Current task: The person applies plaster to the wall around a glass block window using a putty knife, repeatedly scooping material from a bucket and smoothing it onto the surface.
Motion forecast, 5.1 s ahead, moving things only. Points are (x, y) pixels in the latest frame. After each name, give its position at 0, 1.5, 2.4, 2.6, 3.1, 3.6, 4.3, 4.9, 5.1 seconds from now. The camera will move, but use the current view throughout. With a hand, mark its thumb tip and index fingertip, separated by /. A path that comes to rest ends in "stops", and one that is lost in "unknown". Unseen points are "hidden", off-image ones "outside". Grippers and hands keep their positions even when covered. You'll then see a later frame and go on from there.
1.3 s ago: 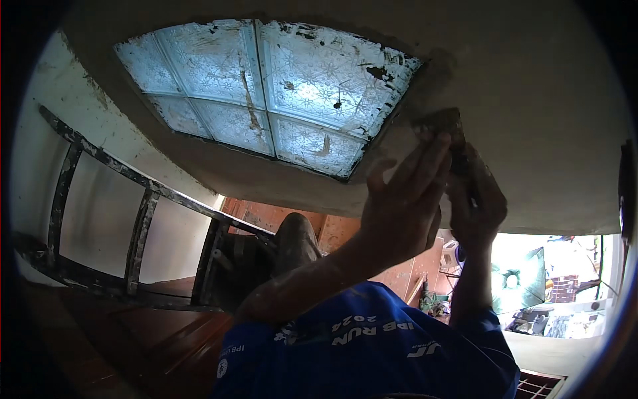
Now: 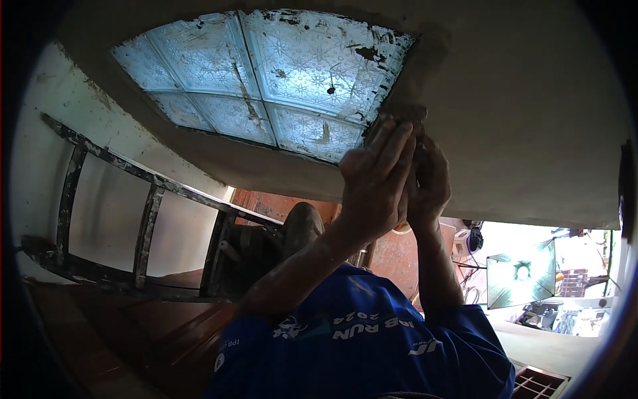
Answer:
putty knife with gray-yellow handle: (413, 140) (350, 233) (288, 243) (283, 239) (277, 251) (274, 238) (409, 156) (405, 125) (404, 126)
rectangular steel plastering trowel: (251, 242) (251, 242) (247, 244) (243, 251) (239, 247) (244, 259) (243, 246) stops
left hand: (400, 184)/(407, 141) (296, 235)/(294, 221) (249, 242)/(240, 237) (247, 254)/(237, 250) (241, 246)/(232, 248) (246, 258)/(237, 258) (162, 214)/(144, 217) (156, 207)/(142, 207) (157, 207)/(144, 207)
right hand: (405, 167)/(423, 144) (346, 241)/(348, 218) (290, 246)/(286, 242) (285, 243)/(283, 245) (281, 263)/(271, 254) (287, 248)/(282, 241) (396, 194)/(392, 139) (401, 150)/(396, 115) (401, 147)/(396, 113)

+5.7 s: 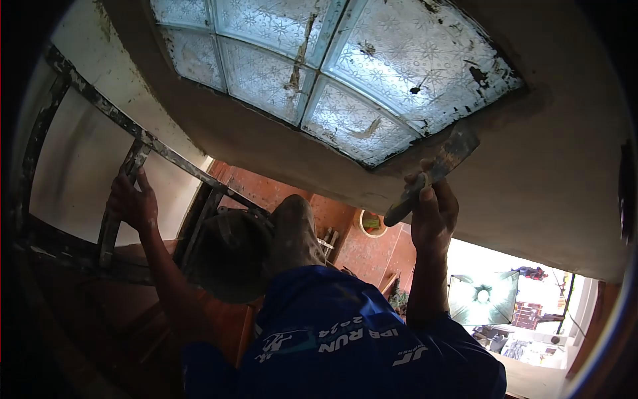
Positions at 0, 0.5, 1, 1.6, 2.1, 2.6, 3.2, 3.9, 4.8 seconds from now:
putty knife with gray-yellow handle: (435, 173) (399, 185) (370, 198) (361, 202) (359, 203) (347, 219) (438, 206) (407, 206) (255, 251)
right hand: (428, 188)/(423, 163) (390, 200)/(390, 181) (367, 207)/(365, 195) (359, 210)/(356, 201) (355, 215)/(353, 205) (354, 238)/(359, 221) (439, 207)/(418, 210) (408, 204)/(393, 203) (272, 258)/(262, 245)

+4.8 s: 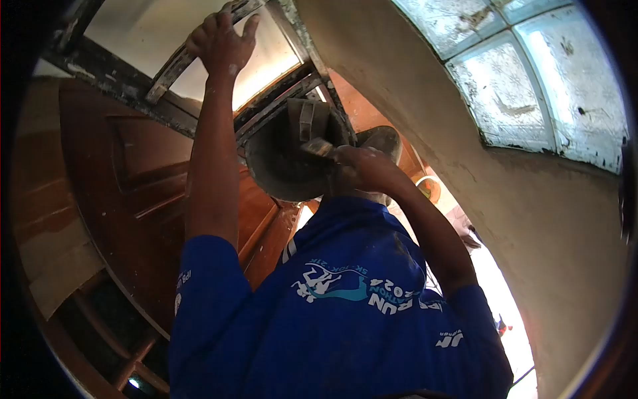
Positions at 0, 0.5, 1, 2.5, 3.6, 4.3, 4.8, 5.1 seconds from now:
putty knife with gray-yellow handle: (334, 154) (308, 159) (293, 162) (494, 195) (515, 202) (535, 215) (553, 218) (555, 221)
left hand: (256, 21)/(225, 6) (258, 22)/(226, 7) (260, 22)/(225, 9) (489, 205)/(492, 170) (505, 213)/(511, 172) (521, 230)/(534, 187) (538, 233)/(551, 187) (541, 238)/(556, 192)
right hand: (348, 170)/(343, 151) (295, 166)/(296, 162) (293, 168)/(296, 166) (491, 212)/(498, 194) (509, 215)/(516, 198) (529, 230)/(535, 218) (544, 233)/(551, 218) (545, 239)/(552, 225)

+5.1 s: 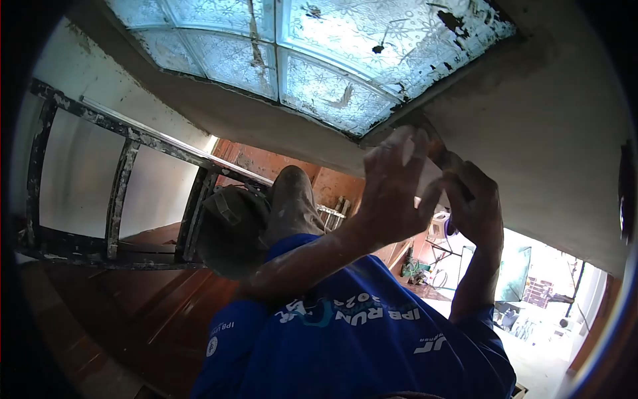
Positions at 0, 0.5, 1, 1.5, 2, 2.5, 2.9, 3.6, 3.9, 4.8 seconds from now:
putty knife with gray-yellow handle: (448, 162) (293, 197) (285, 182) (410, 181) (390, 168) (363, 195) (319, 192) (256, 205) (252, 221) (411, 179)
rectangular steel plastering trowel: (222, 208) (222, 208) (222, 208) (222, 208) (222, 208) (222, 208) (222, 208) (234, 223) (226, 223) (224, 220)
left hand: (440, 190)/(423, 138) (211, 186)/(209, 181) (204, 207)/(201, 201) (238, 158)/(233, 147) (247, 166)/(242, 155) (271, 178)/(268, 169) (257, 166)/(257, 155) (230, 218)/(235, 224) (217, 219)/(229, 220) (218, 216)/(232, 223)
right hand: (452, 184)/(450, 166) (299, 206)/(298, 196) (297, 189)/(296, 181) (412, 197)/(395, 191) (395, 171)/(379, 171) (366, 201)/(356, 203) (331, 210)/(330, 187) (260, 216)/(257, 203) (253, 229)/(248, 219) (391, 211)/(393, 166)

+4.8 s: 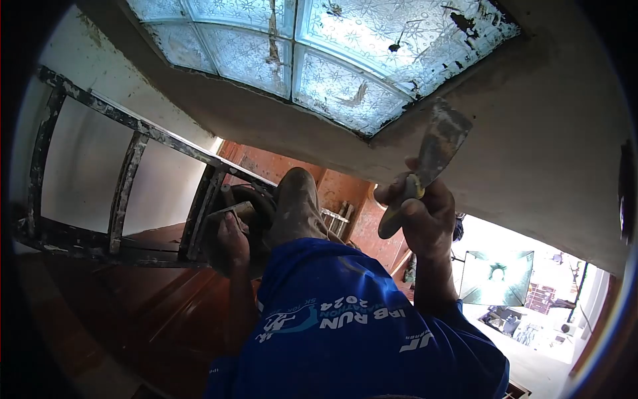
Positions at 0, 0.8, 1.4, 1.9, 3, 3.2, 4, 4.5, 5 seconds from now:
putty knife with gray-yellow handle: (425, 172) (382, 167) (362, 178) (352, 184) (241, 236) (241, 218) (242, 236) (242, 243) (217, 266)
rectangular steel plastering trowel: (231, 218) (232, 224) (234, 226) (233, 225) (213, 236) (208, 243) (198, 270) (202, 268) (209, 267)
left hand: (226, 213)/(240, 221) (228, 218)/(239, 221) (230, 220)/(241, 224) (231, 220)/(242, 225) (200, 233)/(211, 234) (187, 251)/(200, 246) (169, 282)/(179, 271) (173, 271)/(190, 266) (184, 272)/(198, 268)
right hand: (407, 203)/(407, 160) (371, 182)/(374, 162) (355, 189)/(356, 175) (345, 200)/(346, 183) (252, 235)/(245, 223) (255, 235)/(246, 222) (249, 242)/(250, 237) (250, 253)/(247, 244) (228, 271)/(221, 263)

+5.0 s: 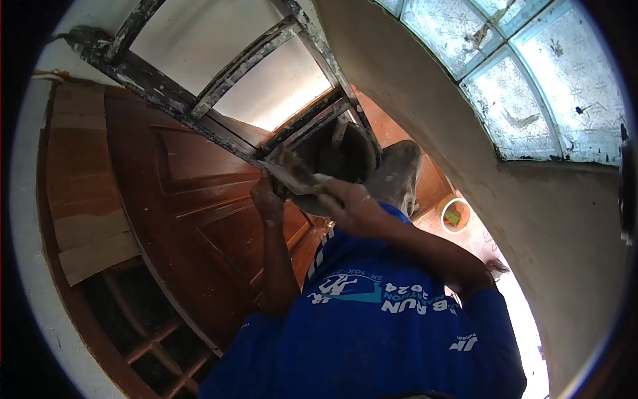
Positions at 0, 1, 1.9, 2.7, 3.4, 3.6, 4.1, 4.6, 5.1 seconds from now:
putty knife with gray-yellow handle: (314, 185) (336, 174) (357, 189) (357, 176) (325, 184) (342, 183) (305, 195) (343, 187) (345, 177)
rectangular steel plastering trowel: (289, 181) (275, 171) (266, 173) (282, 169) (277, 166) (276, 171) (298, 175) (305, 184) (314, 190)
left hand: (265, 172)/(279, 175) (235, 156)/(253, 162) (218, 160)/(237, 166) (236, 160)/(256, 157) (245, 155)/(267, 158) (229, 162)/(246, 155) (266, 164)/(268, 156) (269, 163)/(281, 177) (282, 165)/(291, 177)
right hand: (324, 195)/(319, 184) (342, 182)/(338, 175) (366, 192)/(363, 186) (363, 198)/(361, 186) (341, 202)/(336, 189) (346, 191)/(345, 187) (319, 209)/(314, 186) (354, 196)/(346, 178) (355, 188)/(346, 181)

